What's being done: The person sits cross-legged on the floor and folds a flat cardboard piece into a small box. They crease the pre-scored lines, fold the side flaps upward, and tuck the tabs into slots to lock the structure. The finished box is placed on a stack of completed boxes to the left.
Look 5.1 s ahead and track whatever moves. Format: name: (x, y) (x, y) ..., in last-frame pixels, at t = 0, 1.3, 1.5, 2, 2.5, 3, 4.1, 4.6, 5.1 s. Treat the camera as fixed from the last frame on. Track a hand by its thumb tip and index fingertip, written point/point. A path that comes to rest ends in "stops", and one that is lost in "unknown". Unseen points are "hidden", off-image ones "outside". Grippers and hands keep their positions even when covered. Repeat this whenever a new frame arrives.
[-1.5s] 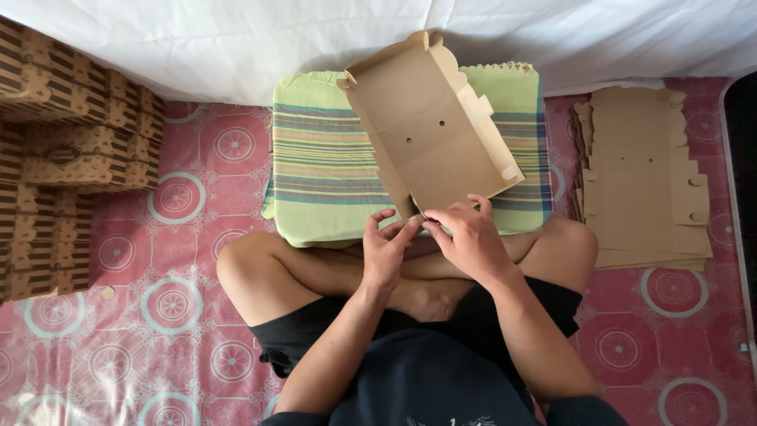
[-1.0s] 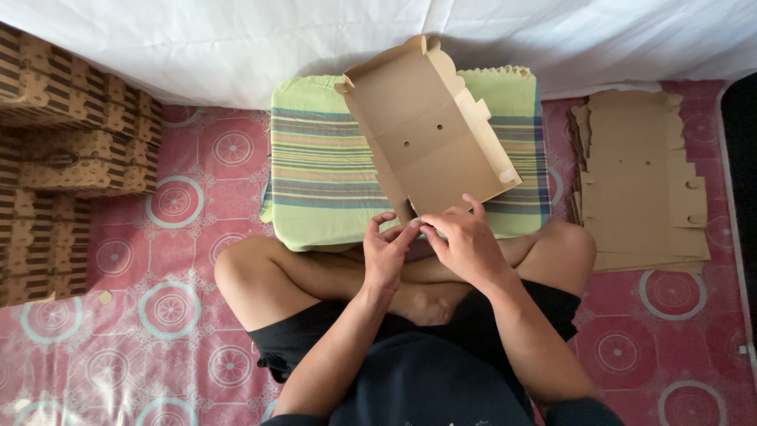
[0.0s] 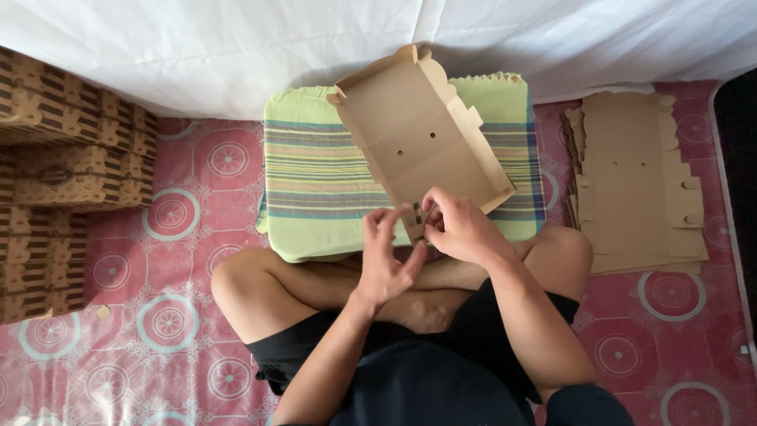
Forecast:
brown cardboard box with printed lid: (418, 143) (404, 164) (406, 163) (402, 165) (401, 167) (402, 164) (401, 175) (404, 181) (406, 195)
left hand: (424, 243)/(408, 205) (358, 174)/(348, 154) (376, 171)/(354, 151) unknown
right hand: (426, 231)/(427, 214) (471, 156)/(438, 166) (455, 148)/(444, 159) (441, 157)/(441, 165) (450, 159)/(432, 173) (450, 140)/(459, 144) (435, 162)/(451, 155) (442, 167)/(467, 157) (444, 210)/(457, 191)

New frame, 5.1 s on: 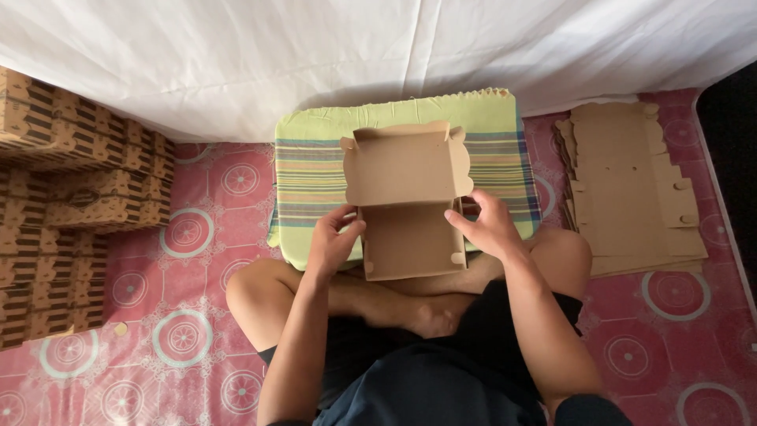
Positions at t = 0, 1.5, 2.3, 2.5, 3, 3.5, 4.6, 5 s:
brown cardboard box with printed lid: (408, 204) (368, 190) (369, 192) (371, 193) (377, 197) (378, 199) (426, 190) (429, 187)
left hand: (361, 226)/(360, 204) (405, 204)/(409, 200) (407, 206)/(410, 202) (411, 207)/(414, 205) (421, 208)/(421, 207) (414, 209)/(415, 211) (399, 236)/(376, 223) (392, 231)/(371, 220)
right hand: (444, 215)/(456, 198) (422, 209)/(431, 176) (420, 205)/(430, 181) (420, 206)/(430, 183) (427, 207)/(434, 185) (420, 221)/(430, 198) (413, 201)/(419, 187) (402, 218)/(398, 212)

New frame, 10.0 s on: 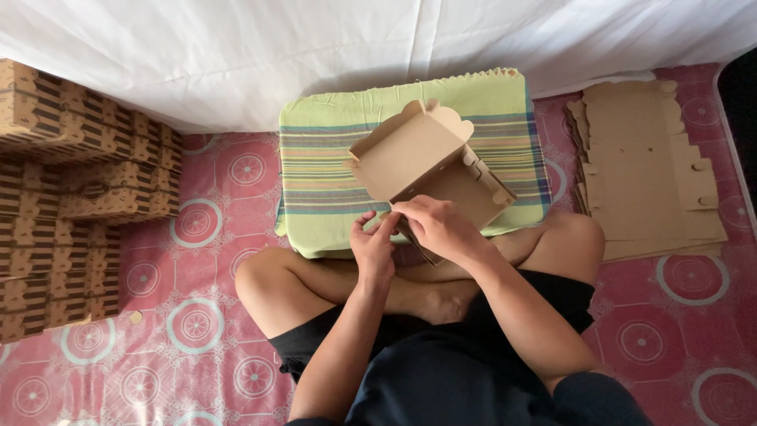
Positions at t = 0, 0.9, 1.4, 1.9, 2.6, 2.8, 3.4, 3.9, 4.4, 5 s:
brown cardboard box with printed lid: (429, 178) (429, 177) (427, 177) (426, 178) (425, 177) (425, 177) (427, 177) (425, 177) (399, 183) (385, 186)
left hand: (395, 212)/(373, 213) (392, 214)/(377, 216) (393, 213)/(376, 215) (395, 216)/(375, 217) (394, 217)/(376, 216) (391, 217)/(378, 216) (391, 214)/(386, 213) (398, 212)/(392, 206) (351, 204)/(350, 209) (378, 183)/(367, 174)
right hand: (413, 214)/(394, 208) (405, 220)/(399, 216) (406, 216)/(402, 207) (407, 216)/(399, 208) (405, 213)/(399, 210) (402, 214)/(403, 205) (405, 216)/(418, 203) (410, 211)/(418, 196) (463, 145)/(471, 146) (445, 139)/(448, 121)

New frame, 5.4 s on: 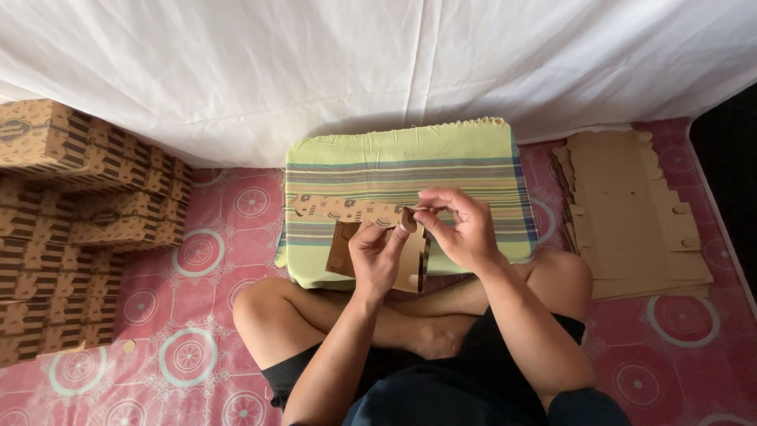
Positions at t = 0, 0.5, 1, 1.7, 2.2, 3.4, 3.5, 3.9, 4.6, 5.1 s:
brown cardboard box with printed lid: (367, 232) (366, 231) (368, 232) (366, 237) (366, 237) (393, 229) (400, 223) (419, 215) (442, 218) (442, 219)
left hand: (406, 230)/(401, 222) (403, 237)/(399, 228) (406, 234)/(400, 234) (404, 240)/(407, 238) (407, 239)/(405, 244) (354, 227)/(351, 220) (353, 215)/(323, 200) (362, 205)/(360, 202) (396, 222)/(396, 220) (398, 223)/(398, 220)
right hand: (413, 213)/(416, 193) (419, 215)/(418, 192) (423, 215)/(425, 191) (417, 229)/(419, 204) (419, 231)/(422, 207) (449, 195)/(457, 189) (468, 178)/(478, 170) (461, 175)/(478, 181) (409, 224)/(414, 223) (409, 226)/(413, 227)

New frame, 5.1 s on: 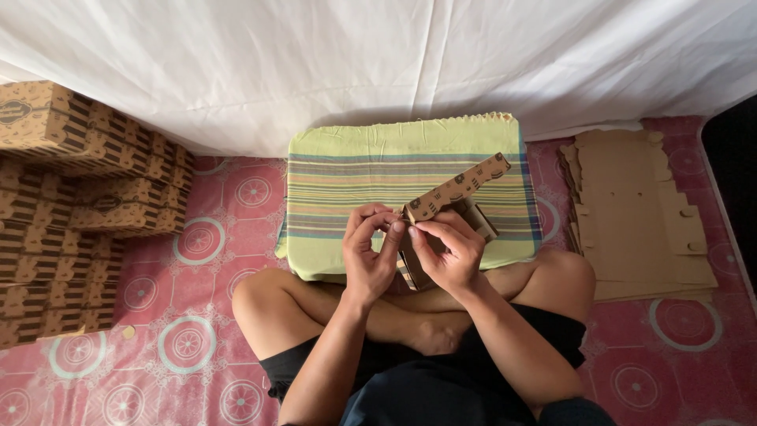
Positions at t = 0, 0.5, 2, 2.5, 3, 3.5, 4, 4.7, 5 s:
brown cardboard box with printed lid: (446, 218) (445, 216) (451, 215) (412, 207) (409, 221) (404, 217) (404, 220) (410, 209) (414, 231)
left hand: (401, 221)/(401, 218) (406, 224)/(404, 223) (410, 232)/(405, 218) (371, 214)/(364, 214) (369, 209)/(360, 192) (346, 173)/(337, 162) (341, 183)/(345, 175) (358, 209)/(360, 202) (360, 240)/(354, 205)
right hand: (413, 224)/(416, 225) (417, 227)/(418, 230) (396, 226)/(410, 238) (483, 165)/(480, 157) (439, 201)/(443, 190) (453, 160)/(453, 168) (462, 169)/(459, 155) (462, 193)/(460, 186) (472, 215)/(459, 193)

